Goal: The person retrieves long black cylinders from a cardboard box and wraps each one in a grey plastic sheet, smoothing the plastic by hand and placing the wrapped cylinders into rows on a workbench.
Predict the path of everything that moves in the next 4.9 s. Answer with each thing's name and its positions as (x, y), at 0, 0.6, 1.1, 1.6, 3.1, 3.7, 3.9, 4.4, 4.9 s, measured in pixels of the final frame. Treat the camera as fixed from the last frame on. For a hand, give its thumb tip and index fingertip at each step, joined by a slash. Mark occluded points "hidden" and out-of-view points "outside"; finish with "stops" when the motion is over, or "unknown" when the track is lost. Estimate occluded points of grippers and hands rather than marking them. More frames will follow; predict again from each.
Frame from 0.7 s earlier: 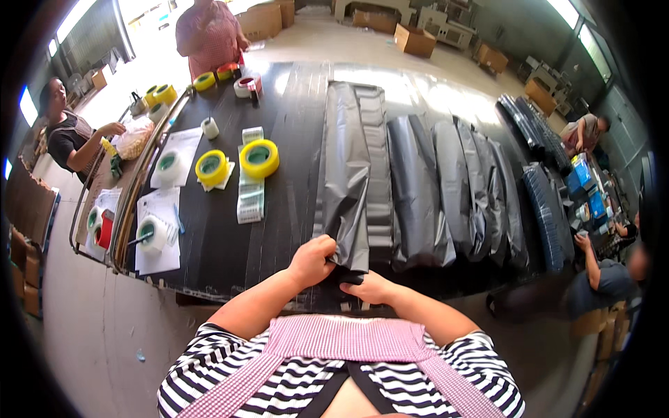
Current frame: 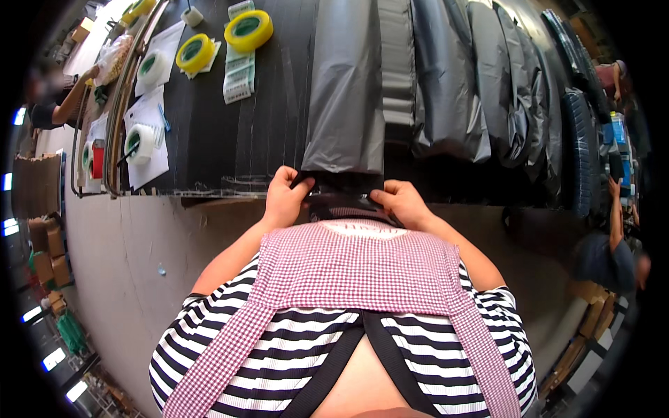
long cylinder in grey plastic wrap: (346, 82) (346, 93) (344, 83) (350, 67) (348, 62) (353, 53) (355, 51) (365, 68) (365, 56)
left hand: (311, 178)/(301, 182) (327, 202)/(327, 203) (350, 189)/(351, 188) (245, 181)/(249, 163) (321, 146)/(328, 135) (342, 133)/(347, 118) (323, 76)/(328, 74) (342, 87)/(330, 88) (342, 80)/(337, 55)
right hand: (372, 195)/(370, 199) (374, 208)/(373, 208) (384, 204)/(386, 202) (400, 175)/(408, 156) (392, 132)/(380, 128) (402, 112)/(394, 113) (396, 61)/(390, 63) (392, 79)/(393, 94) (376, 73)/(392, 59)

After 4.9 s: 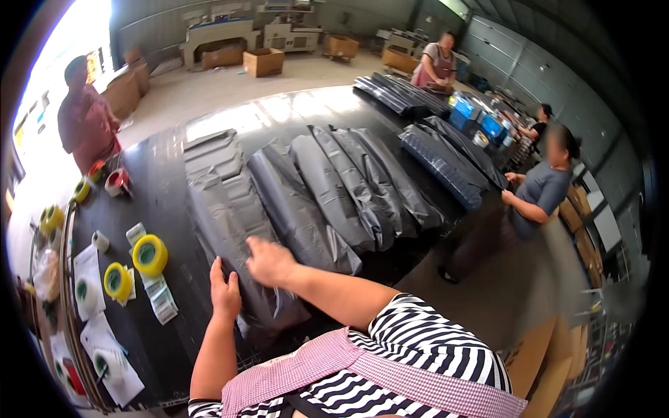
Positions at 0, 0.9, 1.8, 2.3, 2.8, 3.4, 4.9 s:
long cylinder in grey plastic wrap: (236, 246) (232, 248) (224, 245) (226, 241) (232, 251) (342, 214) (398, 168)
right hand: (249, 260)/(255, 240) (248, 271)/(263, 243) (281, 302)/(275, 272) (256, 281)/(263, 255) (257, 279)/(265, 245) (380, 265)/(357, 248) (414, 195)/(408, 170)

